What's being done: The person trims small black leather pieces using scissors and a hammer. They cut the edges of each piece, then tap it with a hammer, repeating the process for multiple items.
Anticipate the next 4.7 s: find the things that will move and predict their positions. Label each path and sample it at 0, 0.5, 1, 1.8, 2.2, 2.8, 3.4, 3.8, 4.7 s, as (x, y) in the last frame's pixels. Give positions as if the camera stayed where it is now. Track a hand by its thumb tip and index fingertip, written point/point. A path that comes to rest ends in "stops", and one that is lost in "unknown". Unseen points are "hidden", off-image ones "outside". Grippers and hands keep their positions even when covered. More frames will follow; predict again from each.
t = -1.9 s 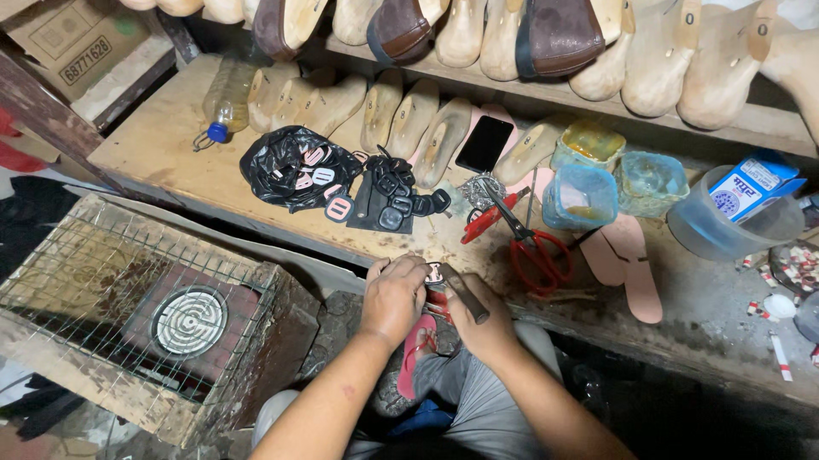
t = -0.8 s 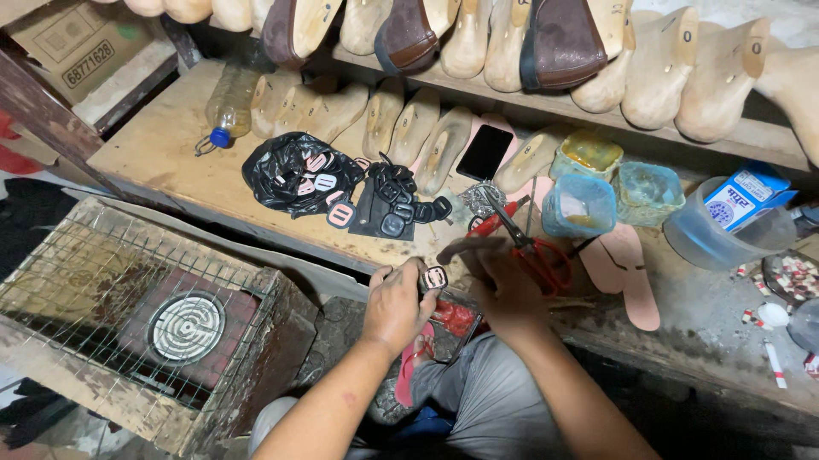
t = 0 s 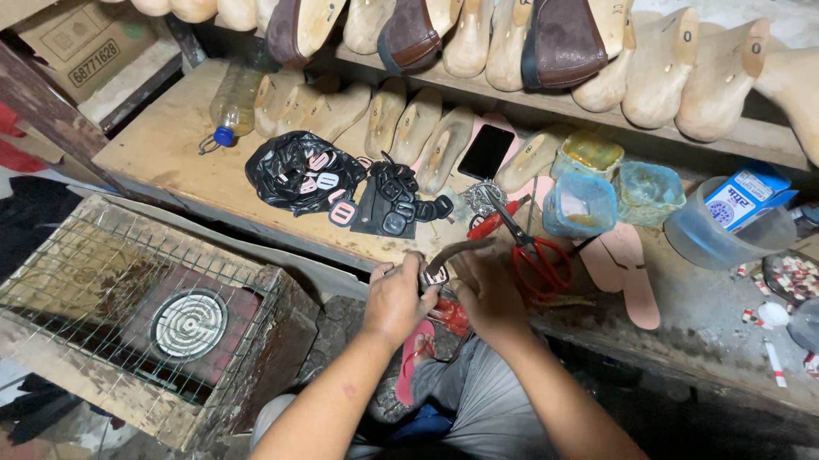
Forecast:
cobbler's hammer with curved metal head and wooden handle: (473, 253) (499, 360) (473, 356) (457, 373) (461, 361) (453, 377) (461, 344) (473, 346) (490, 347)
small black leather-covered buckle with pink back: (435, 275) (410, 295) (392, 322) (406, 322) (409, 313) (407, 325) (428, 329) (435, 331) (436, 317)
left hand: (434, 289)/(418, 265) (402, 292)/(409, 279) (401, 326)/(409, 310) (400, 323)/(408, 305) (399, 321)/(407, 303) (404, 326)/(411, 316) (418, 338)/(425, 324) (424, 339)/(437, 325) (418, 346)/(422, 331)
right hand: (457, 284)/(461, 255) (455, 361)/(460, 344) (431, 357)/(449, 335) (424, 369)/(441, 373) (429, 362)/(438, 362) (423, 367)/(440, 367) (437, 339)/(440, 315) (446, 340)/(448, 326) (454, 324)/(444, 307)

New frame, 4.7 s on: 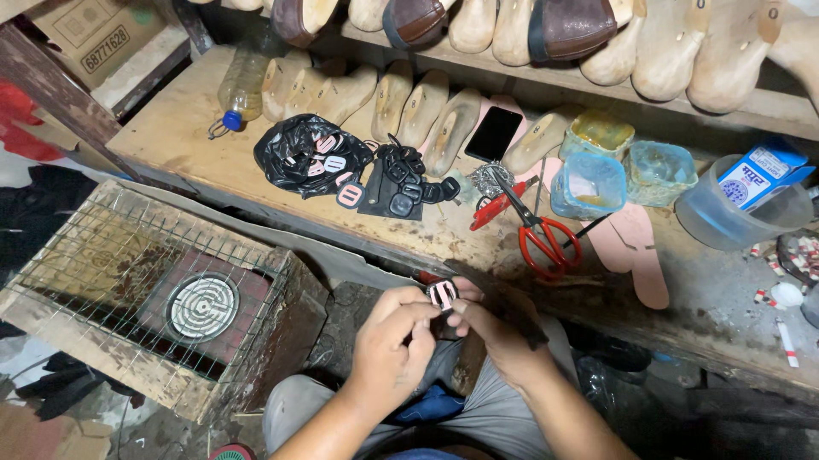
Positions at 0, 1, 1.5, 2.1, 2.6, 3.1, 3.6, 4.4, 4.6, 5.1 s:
cobbler's hammer with curved metal head and wooden handle: (496, 326) (460, 330) (476, 334) (476, 340) (490, 336) (496, 329) (504, 323) (484, 335) (473, 346) (470, 305)
small black leather-covered buckle with pink back: (443, 295) (430, 306) (421, 315) (425, 314) (433, 323) (424, 316) (434, 318) (418, 305) (423, 303) (428, 252)
left hand: (425, 322)/(429, 307) (430, 321)/(424, 314) (430, 321)/(432, 307) (426, 323)/(428, 302) (436, 340)/(435, 319) (425, 328)/(422, 297) (430, 339)/(436, 307) (408, 314)/(414, 298) (416, 316)/(421, 301) (418, 265)/(423, 255)
right hand: (461, 303)/(451, 287) (442, 316)/(445, 306) (448, 330)/(455, 319) (449, 325)/(450, 309) (450, 330)/(457, 314) (454, 321)/(455, 307) (462, 314)/(457, 300) (445, 333)/(447, 335) (437, 330)/(437, 322) (470, 315)/(479, 299)

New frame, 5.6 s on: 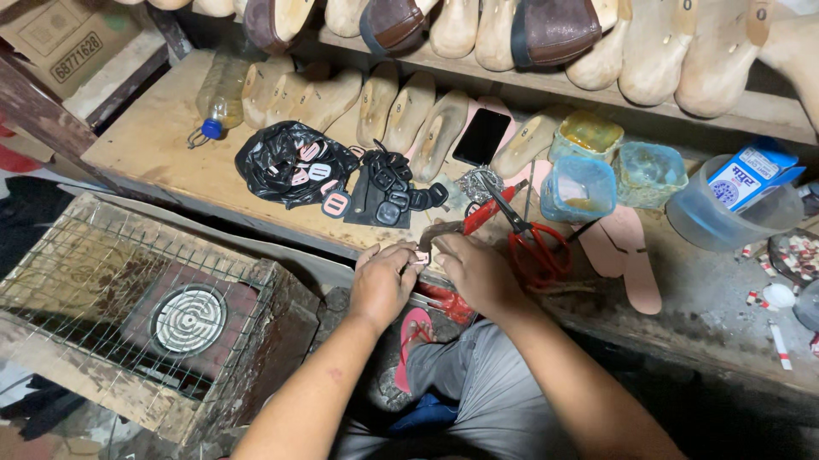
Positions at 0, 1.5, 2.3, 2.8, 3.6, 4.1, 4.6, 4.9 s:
cobbler's hammer with curved metal head and wooden handle: (450, 235) (452, 244) (465, 290) (465, 355) (465, 366) (458, 365) (492, 327) (482, 362)
small black leather-covered buckle with pink back: (420, 257) (418, 255) (426, 298) (408, 295) (407, 299) (405, 306) (431, 325) (405, 317)
left hand: (417, 267)/(414, 263) (415, 269)/(408, 242) (416, 298)/(420, 278) (391, 301)/(399, 290) (392, 298)/(402, 290) (392, 314)/(400, 305) (420, 353)/(414, 307) (405, 330)/(407, 306)
right hand: (441, 257)/(437, 242) (446, 259)/(445, 248) (451, 296)/(444, 296) (434, 345)/(451, 338) (437, 352)/(453, 345) (427, 353)/(449, 354) (451, 325)/(454, 320) (444, 348)/(460, 347)

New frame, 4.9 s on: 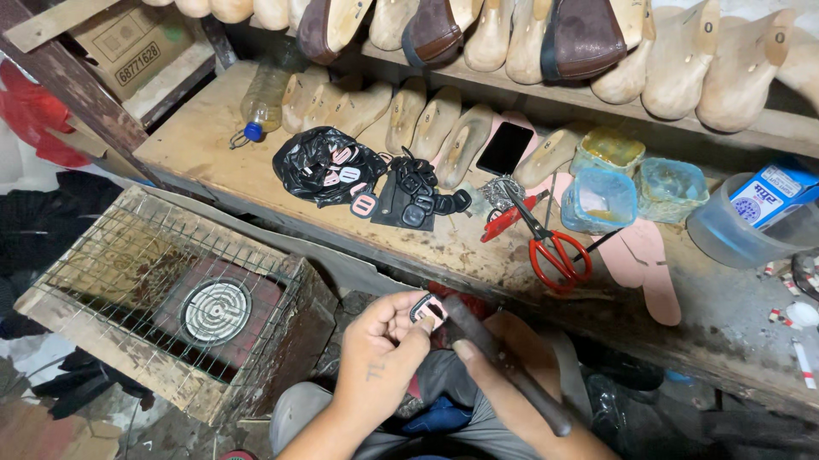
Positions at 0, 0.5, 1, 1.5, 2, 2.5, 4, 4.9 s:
cobbler's hammer with curved metal head and wooden handle: (502, 360) (487, 381) (494, 378) (508, 362) (487, 383) (469, 398) (510, 357) (465, 246)
small black leather-covered buckle with pink back: (429, 312) (427, 322) (434, 323) (432, 311) (438, 316) (433, 322) (437, 305) (446, 268)
left hand: (429, 324)/(431, 302) (435, 331)/(444, 331) (440, 334)/(444, 325) (431, 323)/(428, 304) (412, 314)/(426, 317) (417, 326)/(425, 333) (421, 302)/(431, 306) (442, 270)/(437, 268)
right hand: (465, 345)/(480, 345) (449, 362)/(458, 355) (454, 360)/(454, 353) (468, 349)/(481, 351) (450, 365)/(462, 363) (446, 378)/(455, 367) (467, 345)/(482, 343) (464, 272)/(463, 254)

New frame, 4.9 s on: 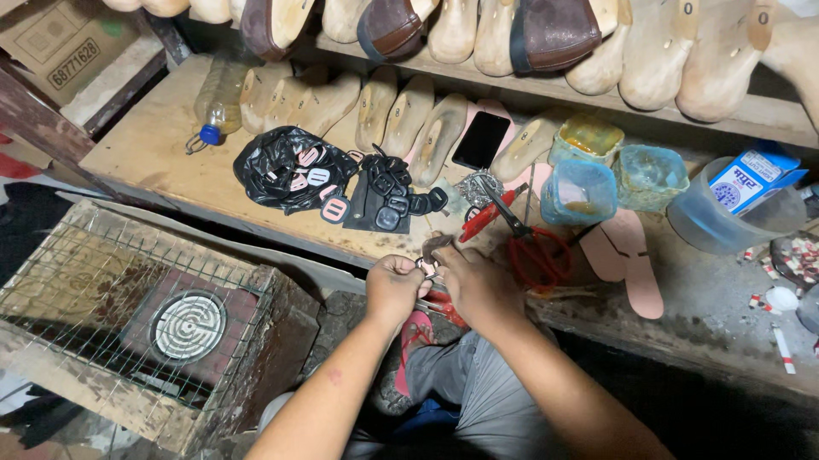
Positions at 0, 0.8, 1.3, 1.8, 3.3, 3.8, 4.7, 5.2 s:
cobbler's hammer with curved metal head and wooden handle: (443, 247) (448, 252) (490, 259) (489, 301) (499, 254) (496, 264) (496, 242) (512, 263)
small black leather-covered buckle with pink back: (426, 267) (427, 266) (417, 263) (411, 270) (419, 291) (407, 294) (378, 185) hidden
left hand: (421, 270)/(416, 267) (421, 266)/(416, 267) (414, 271)/(410, 251) (405, 272)/(408, 265) (409, 306)/(411, 295) (397, 296)/(390, 283) (387, 185)/(378, 173) (426, 211)/(427, 193)
right hand: (443, 274)/(441, 254) (444, 269)/(445, 248) (473, 278)/(478, 252) (486, 300)/(478, 283) (503, 268)/(495, 247) (500, 270)/(492, 253) (499, 279)/(494, 255) (498, 278)/(491, 254)

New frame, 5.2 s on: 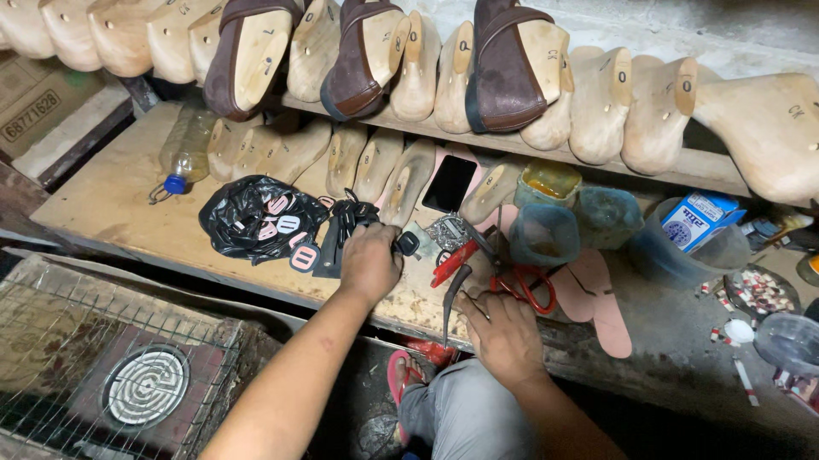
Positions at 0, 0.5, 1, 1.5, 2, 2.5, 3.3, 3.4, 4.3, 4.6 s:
small black leather-covered buckle: hidden hidden hidden hidden (401, 235) (384, 345) (375, 372) (374, 373) (377, 364) (375, 371)
left hand: (396, 254)/(396, 237) (399, 253)/(413, 234) (398, 254)/(415, 228) (404, 261)/(410, 237) (398, 237)/(400, 229) (382, 361)/(385, 341) (373, 390)/(370, 359) (371, 390)/(368, 359) (360, 369)/(372, 359) (357, 373)/(369, 374)
right hand: (469, 321)/(461, 297) (468, 322)/(460, 297) (468, 321)/(461, 297) (467, 320)/(460, 296) (465, 319)/(458, 296) (399, 352)/(391, 332) (397, 384)/(387, 373) (395, 383)/(390, 377) (397, 362)/(392, 350) (395, 370)/(392, 358)

